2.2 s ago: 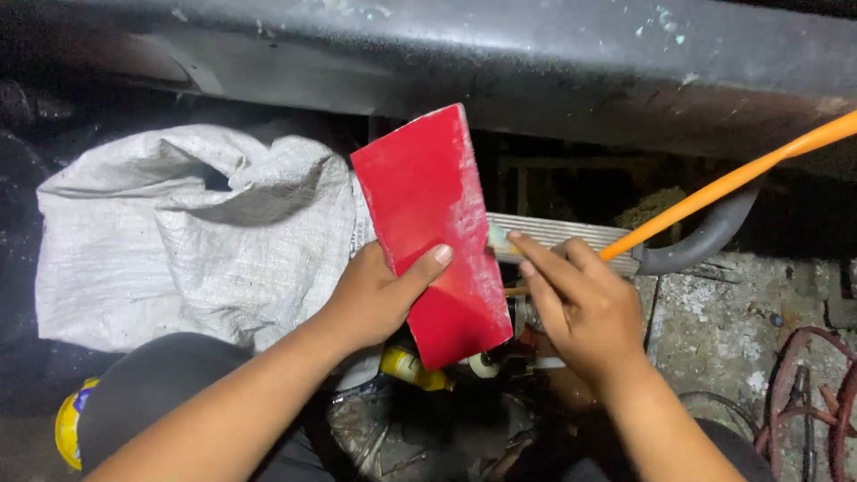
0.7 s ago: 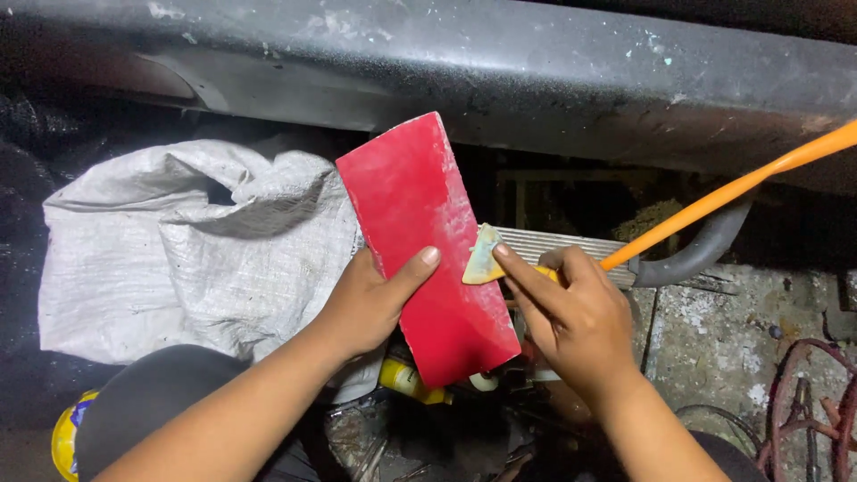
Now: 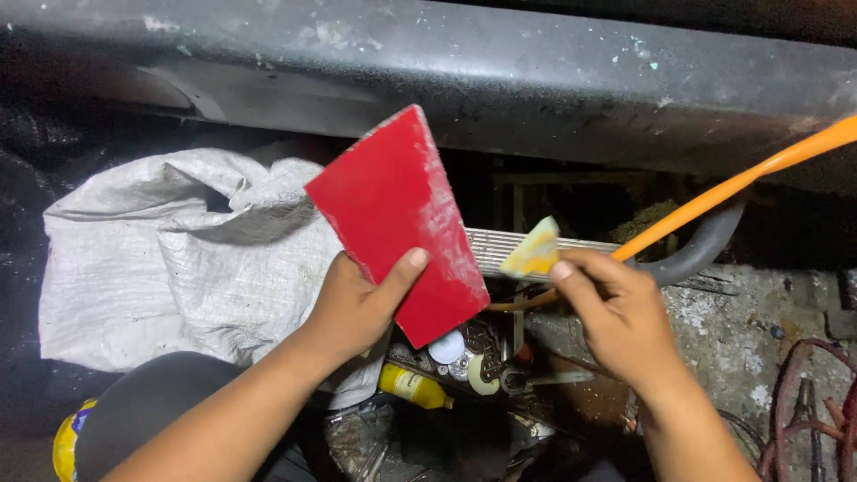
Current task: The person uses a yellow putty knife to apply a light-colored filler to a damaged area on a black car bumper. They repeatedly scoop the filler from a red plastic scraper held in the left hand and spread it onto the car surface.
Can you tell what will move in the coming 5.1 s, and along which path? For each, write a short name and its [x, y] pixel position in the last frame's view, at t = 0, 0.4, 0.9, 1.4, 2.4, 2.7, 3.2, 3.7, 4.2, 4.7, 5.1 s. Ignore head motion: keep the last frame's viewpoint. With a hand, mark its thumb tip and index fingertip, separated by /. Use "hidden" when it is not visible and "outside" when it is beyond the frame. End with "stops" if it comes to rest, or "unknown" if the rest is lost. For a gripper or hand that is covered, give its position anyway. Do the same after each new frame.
red plastic scraper: [399, 228] [424, 247] [446, 262] [390, 221] [373, 209] [411, 249] [459, 280] [405, 223] [520, 350] [431, 265] [423, 226]
yellow putty knife: [544, 260] [496, 272] [521, 260] [485, 281] [481, 270] [476, 269] [508, 255] [476, 273] [595, 237] [553, 280] [548, 270]
left hand: [430, 255]/[429, 246] [452, 280]/[442, 283] [451, 291]/[450, 301] [413, 246]/[419, 250] [398, 234]/[414, 235] [430, 270]/[444, 269] [473, 306]/[476, 310] [437, 268]/[442, 265] [459, 348]/[505, 317] [442, 278]/[476, 277] [389, 240]/[434, 230]
right hand: [558, 266]/[539, 257] [512, 281]/[497, 284] [537, 268]/[518, 277] [489, 297]/[489, 301] [492, 294]/[479, 270] [488, 290]/[473, 269] [518, 276]/[505, 245] [482, 292]/[470, 264] [609, 268]/[605, 226] [509, 317]/[545, 314] [494, 296]/[534, 304]

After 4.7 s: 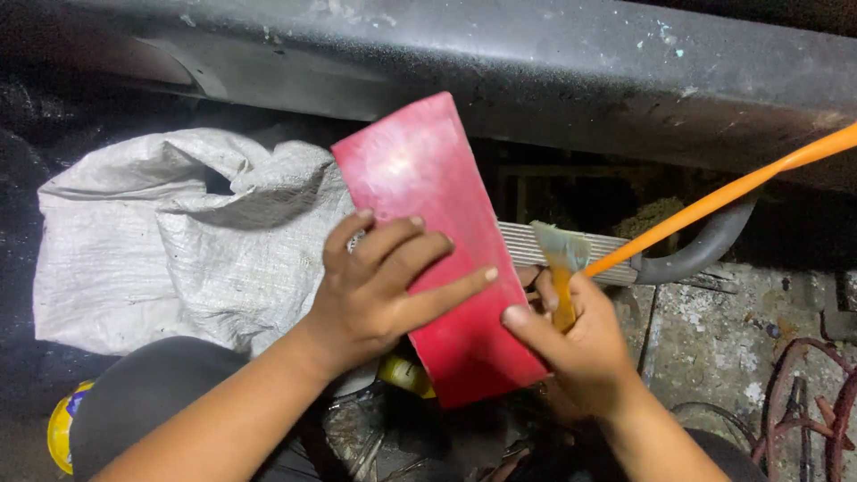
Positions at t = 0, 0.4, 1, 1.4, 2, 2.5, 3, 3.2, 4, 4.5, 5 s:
red plastic scraper: [439, 252] [431, 212] [382, 189] [460, 273] [439, 247] [484, 295] [411, 222] [446, 258] [432, 245] [464, 292] [437, 239]
yellow putty knife: [562, 270] [558, 261] [524, 256] [519, 260] [523, 257] [563, 246] [504, 269] [513, 265] [489, 263] [540, 290] [534, 244]
left hand: [452, 265]/[487, 265] [397, 225]/[442, 216] [429, 225]/[415, 203] [486, 302]/[478, 282] [471, 287]/[458, 265] [469, 330]/[446, 337] [463, 266]/[452, 249] [480, 290]/[467, 272] [462, 264]/[461, 250] [441, 290]/[484, 236] [450, 279]/[456, 256]
right hand: [516, 307]/[553, 305] [501, 286]/[543, 295] [532, 270]/[542, 284] [517, 275]/[528, 281] [526, 273]/[535, 280] [565, 258]/[562, 271] [507, 285]/[523, 283] [514, 282]/[528, 281] [512, 283]/[493, 255] [526, 294]/[520, 266] [555, 278]/[549, 241]

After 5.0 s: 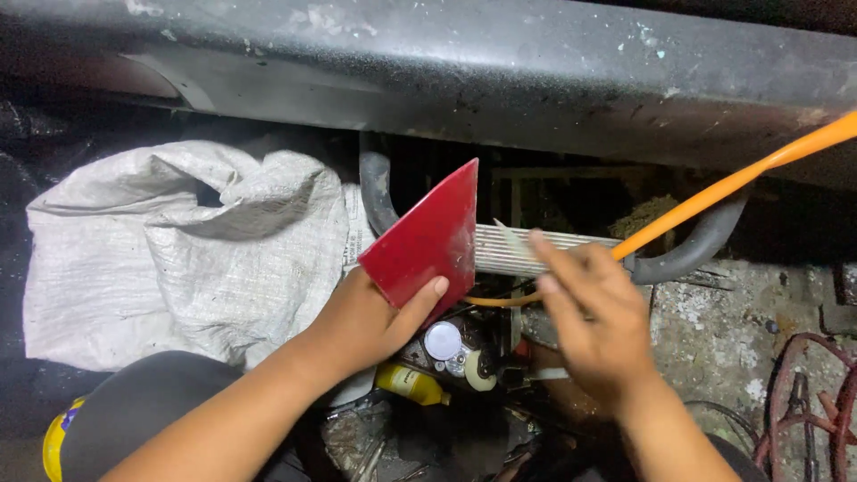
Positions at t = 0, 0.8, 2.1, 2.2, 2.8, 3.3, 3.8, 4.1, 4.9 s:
red plastic scraper: [428, 248] [475, 293] [378, 212] [385, 218] [468, 300] [426, 258] [407, 241] [390, 220] [450, 287]
yellow putty knife: [525, 250] [500, 280] [525, 266] [516, 265] [507, 268] [503, 258] [522, 241] [551, 241] [523, 275]
left hand: [442, 288]/[448, 264] [458, 318]/[494, 259] [412, 253]/[426, 236] [419, 260]/[431, 243] [478, 336]/[495, 317] [445, 280]/[459, 264] [422, 264]/[433, 246] [425, 259]/[432, 238] [442, 285]/[451, 262]
right hand: [547, 284]/[540, 247] [521, 298]/[513, 274] [541, 284]/[535, 265] [531, 283]/[531, 266] [523, 284]/[520, 275] [532, 288]/[522, 256] [551, 267]/[530, 237] [572, 255]/[552, 242] [518, 318]/[534, 327]

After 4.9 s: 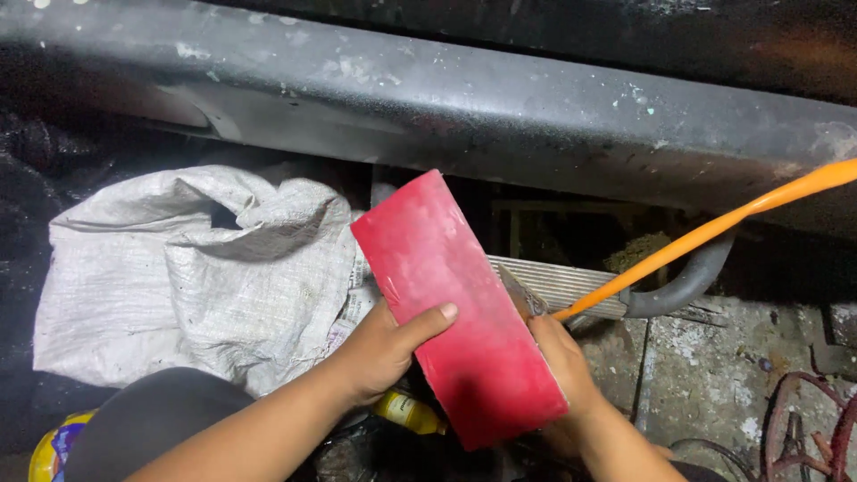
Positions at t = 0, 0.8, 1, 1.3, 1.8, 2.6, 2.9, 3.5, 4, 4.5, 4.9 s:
red plastic scraper: [455, 311] [458, 337] [457, 339] [455, 341] [456, 341] [450, 326] [389, 253] [409, 277] [456, 318] [397, 256] [413, 282]
yellow putty knife: [522, 301] [522, 325] [519, 330] [517, 339] [520, 346] [532, 325] [540, 301] [522, 297] [530, 295] [510, 295] [502, 298]
left hand: [449, 309]/[457, 287] [446, 315]/[459, 294] [445, 317]/[458, 293] [443, 321]/[459, 298] [447, 327]/[464, 305] [428, 304]/[440, 279] [414, 288]/[419, 260] [442, 310]/[443, 284] [474, 347]/[472, 326] [434, 292]/[443, 275] [451, 314]/[454, 298]
right hand: [518, 344]/[533, 353] [495, 335]/[477, 338] [493, 335]/[472, 343] [515, 336]/[477, 353] [517, 340]/[487, 348] [517, 323]/[540, 339] [551, 297]/[555, 323] [528, 300]/[571, 332] [536, 297]/[551, 332] [520, 304]/[548, 334] [509, 301]/[539, 337]

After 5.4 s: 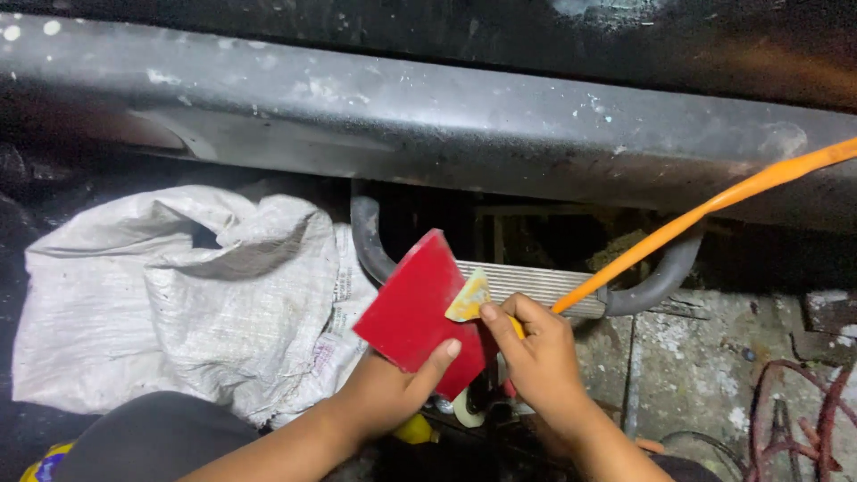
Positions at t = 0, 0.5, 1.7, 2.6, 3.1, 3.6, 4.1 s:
red plastic scraper: [426, 315] [385, 261] [438, 313] [358, 252] [396, 279] [449, 324] [322, 227]
yellow putty knife: [481, 305] [499, 290] [507, 285] [519, 271] [474, 301] [509, 284] [488, 290]
left hand: [454, 350]/[462, 324] [423, 299]/[417, 267] [466, 340]/[455, 319] [403, 296]/[403, 269] [450, 316]/[423, 302] [448, 354]/[440, 361] [371, 274]/[362, 236]
right hand: [487, 309]/[504, 341] [510, 292]/[518, 324] [522, 291]/[516, 317] [532, 283]/[517, 272] [490, 304]/[477, 323] [527, 294]/[507, 300] [508, 307]/[491, 287]

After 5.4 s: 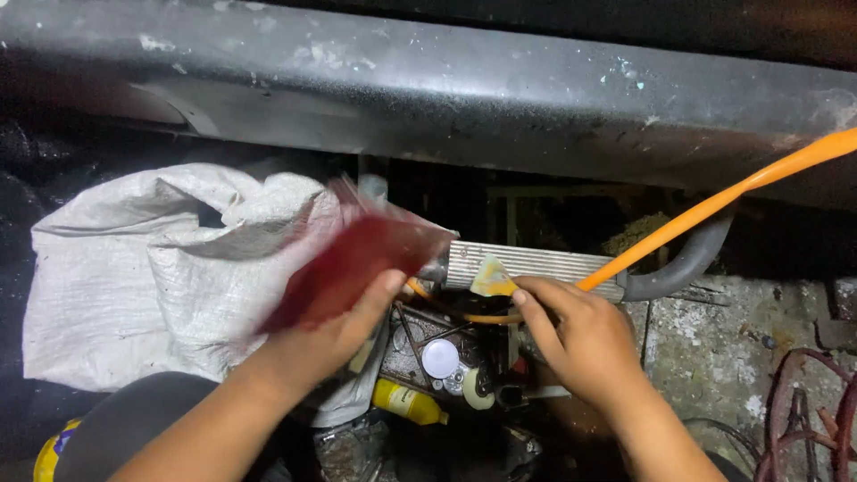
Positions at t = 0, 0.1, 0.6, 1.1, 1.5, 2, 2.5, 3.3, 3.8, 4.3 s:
red plastic scraper: [355, 268] [419, 349] [444, 336] [432, 261] [392, 251] [415, 285] [451, 320] [383, 250] [456, 331] [409, 271]
yellow putty knife: [502, 284] [497, 281] [590, 246] [547, 287] [539, 272] [494, 291] [509, 295] [487, 293] [510, 299] [475, 292]
left hand: [402, 284]/[404, 247] [424, 309]/[445, 275] [422, 289]/[455, 292] [363, 258]/[312, 189] [412, 276]/[418, 260] [445, 309]/[436, 326] [454, 333]/[473, 288] [414, 283]/[413, 282] [442, 337]/[466, 276] [433, 301]/[425, 319]
right hand: [519, 302]/[507, 286] [512, 296]/[499, 290] [568, 289]/[564, 294] [490, 325]/[530, 327] [514, 296]/[533, 317] [494, 303]/[500, 309] [510, 305]/[495, 308] [505, 311]/[492, 288] [522, 312]/[497, 306] [494, 317]/[475, 277]

